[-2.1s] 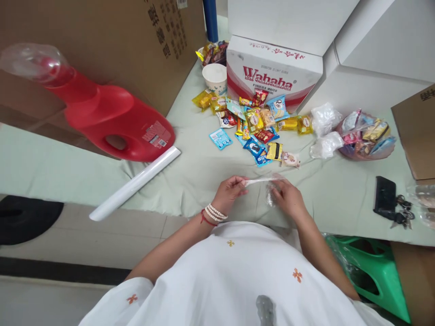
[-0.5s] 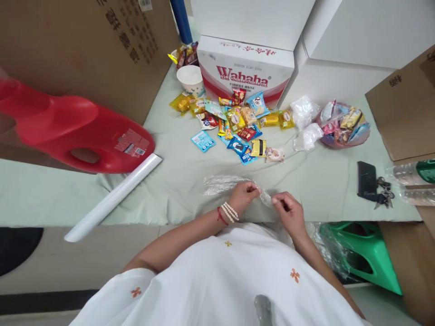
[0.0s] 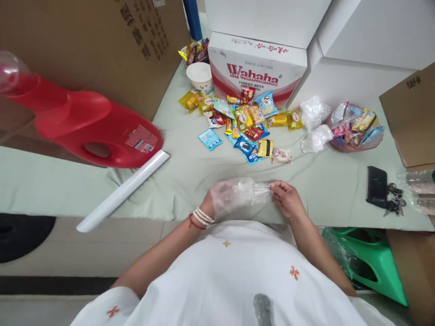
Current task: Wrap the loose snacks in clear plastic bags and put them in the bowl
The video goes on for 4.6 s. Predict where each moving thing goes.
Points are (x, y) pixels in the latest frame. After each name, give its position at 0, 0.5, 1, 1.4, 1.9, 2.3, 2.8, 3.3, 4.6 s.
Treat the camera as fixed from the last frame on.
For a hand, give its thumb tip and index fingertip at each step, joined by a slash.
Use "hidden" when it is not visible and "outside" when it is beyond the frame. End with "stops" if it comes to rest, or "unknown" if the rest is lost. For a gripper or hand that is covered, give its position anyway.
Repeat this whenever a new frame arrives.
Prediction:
clear plastic bag: (243, 195) (239, 198) (243, 182) (248, 184) (239, 178) (241, 181) (234, 187) (236, 189) (251, 179)
left hand: (238, 188)/(235, 192) (234, 200)/(238, 195) (223, 155)/(217, 157) (243, 178)/(239, 181) (227, 185)/(227, 188) (239, 190)/(233, 176) (216, 160)/(219, 173) (224, 167)/(229, 172) (228, 169)/(230, 176)
right hand: (270, 184)/(273, 189) (260, 186)/(264, 190) (262, 189)/(264, 194) (265, 189)/(265, 196) (249, 170)/(249, 173) (244, 176)/(246, 180) (257, 179)/(256, 181) (236, 171)/(236, 176) (273, 167)/(272, 172)

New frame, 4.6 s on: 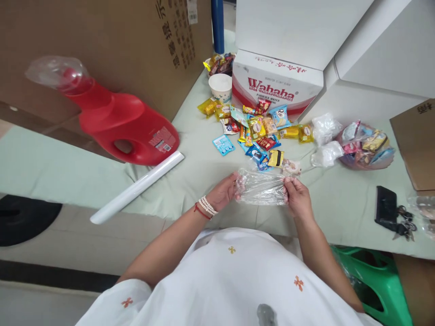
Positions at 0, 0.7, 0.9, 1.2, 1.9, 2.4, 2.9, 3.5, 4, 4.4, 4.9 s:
clear plastic bag: (262, 187) (258, 191) (256, 197) (261, 198) (236, 183) (233, 173) (240, 169) (267, 186) (265, 196) (256, 200) (256, 200)
light blue snack packet: (279, 116) (279, 116) (279, 116) (279, 116) (279, 116) (279, 116) (279, 116) (279, 116) (279, 116) (279, 115) (260, 181)
left hand: (241, 175)/(241, 182) (229, 178)/(222, 186) (233, 186)/(223, 196) (246, 187)/(238, 187) (204, 175)/(199, 177) (197, 174)/(195, 167) (238, 192)/(235, 172) (246, 181)/(243, 164) (240, 198)/(241, 175) (236, 207)/(235, 177) (235, 207)/(236, 177)
right hand: (285, 177)/(282, 182) (288, 186)/(284, 188) (284, 190)/(279, 187) (286, 189)/(280, 185) (272, 174)/(271, 175) (271, 172)/(269, 163) (250, 201)/(243, 188) (273, 226)/(265, 215) (309, 174)/(305, 172) (281, 110)/(284, 118) (267, 188)/(265, 184)

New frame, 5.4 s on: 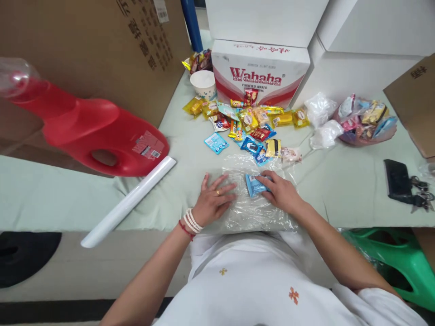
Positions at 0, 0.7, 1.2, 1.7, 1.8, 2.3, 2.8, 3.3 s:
clear plastic bag: (257, 195) (262, 197) (262, 182) (258, 176) (259, 178) (245, 180) (252, 182) (269, 182)
left hand: (228, 202)/(236, 195) (232, 216)/(237, 205) (234, 182)/(229, 192) (234, 169)/(221, 153) (236, 170)/(220, 148) (222, 178)/(228, 179) (236, 184)/(233, 187) (257, 180)/(251, 170)
right hand: (263, 191)/(256, 178) (286, 224)/(278, 220) (288, 179)/(289, 187) (269, 159)/(266, 150) (262, 159)/(257, 148) (262, 192)/(251, 188) (264, 192)/(252, 190) (281, 181)/(283, 172)

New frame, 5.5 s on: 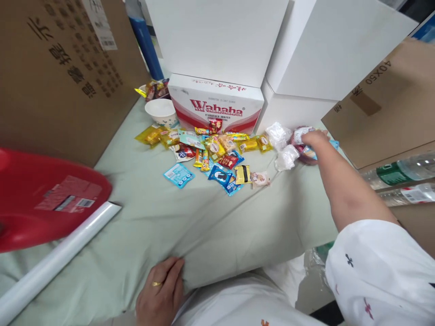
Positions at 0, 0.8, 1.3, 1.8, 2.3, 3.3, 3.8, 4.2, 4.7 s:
clear plastic bag: (302, 136) (320, 144) stops
light blue snack packet: (302, 136) (320, 144) stops
pink bowl of snacks: (315, 149) (311, 143) (323, 145) stops
clear plastic bag: hidden hidden hidden hidden (289, 159) (238, 198) (250, 193) (251, 197) (243, 198)
left hand: (177, 268)/(185, 261) (172, 271)/(180, 265) (173, 271)/(180, 266) (171, 277)/(178, 271) (219, 240)/(225, 241) (218, 207)/(212, 197) (222, 205)/(217, 205) (219, 200)/(212, 210) (221, 200)/(212, 209)
right hand: (300, 134)/(307, 133) (309, 158)/(308, 156) (329, 153)/(324, 150) (293, 172)/(289, 174) (280, 166)/(279, 168) (251, 209)/(254, 210) (277, 195)/(283, 193) (280, 191)/(286, 189) (247, 198)/(248, 202)

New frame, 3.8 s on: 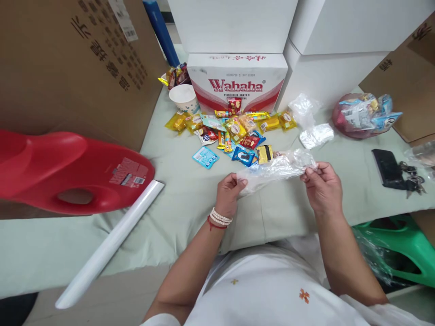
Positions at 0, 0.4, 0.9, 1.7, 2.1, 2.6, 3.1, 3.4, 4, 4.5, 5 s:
clear plastic bag: (275, 169) (277, 174) (268, 175) (268, 172) (264, 176) (267, 193) (275, 217) (275, 209) (284, 210) (277, 219) (281, 214)
left hand: (248, 181)/(243, 182) (245, 176)/(239, 186) (247, 177)/(238, 186) (253, 185)/(256, 186) (243, 176)/(243, 181) (238, 198)/(242, 192) (261, 198)/(263, 183) (254, 199)/(252, 183) (283, 186)/(277, 188) (263, 181)/(264, 184) (268, 190)/(267, 190)
right hand: (305, 170)/(312, 169) (309, 166)/(316, 165) (273, 175)/(273, 179) (263, 176)/(265, 175) (272, 179)/(276, 179) (284, 189)/(285, 192) (297, 206)/(297, 212) (288, 179)/(285, 187) (281, 191)/(277, 193) (295, 215)/(290, 215) (290, 185)/(290, 187)

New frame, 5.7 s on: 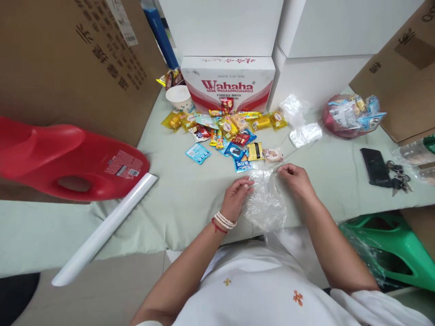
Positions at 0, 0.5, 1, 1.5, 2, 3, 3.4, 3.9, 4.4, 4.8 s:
clear plastic bag: (266, 199) (260, 196) (262, 211) (264, 210) (266, 206) (264, 188) (253, 194) (240, 191) (233, 197) (236, 202)
left hand: (250, 185)/(251, 184) (260, 179)/(258, 181) (253, 182)/(253, 180) (257, 183)/(253, 184) (251, 182)/(252, 186) (244, 190)/(265, 167) (222, 190)/(234, 188) (206, 206)/(207, 216) (202, 221)/(217, 203) (208, 210)/(201, 222)
right hand: (277, 169)/(279, 173) (261, 184)/(256, 186) (255, 189)/(255, 186) (262, 188)/(263, 190) (270, 182)/(272, 185) (250, 173)/(250, 171) (242, 183)/(241, 185) (260, 153)/(264, 155) (254, 189)/(248, 184) (244, 143)/(245, 146)

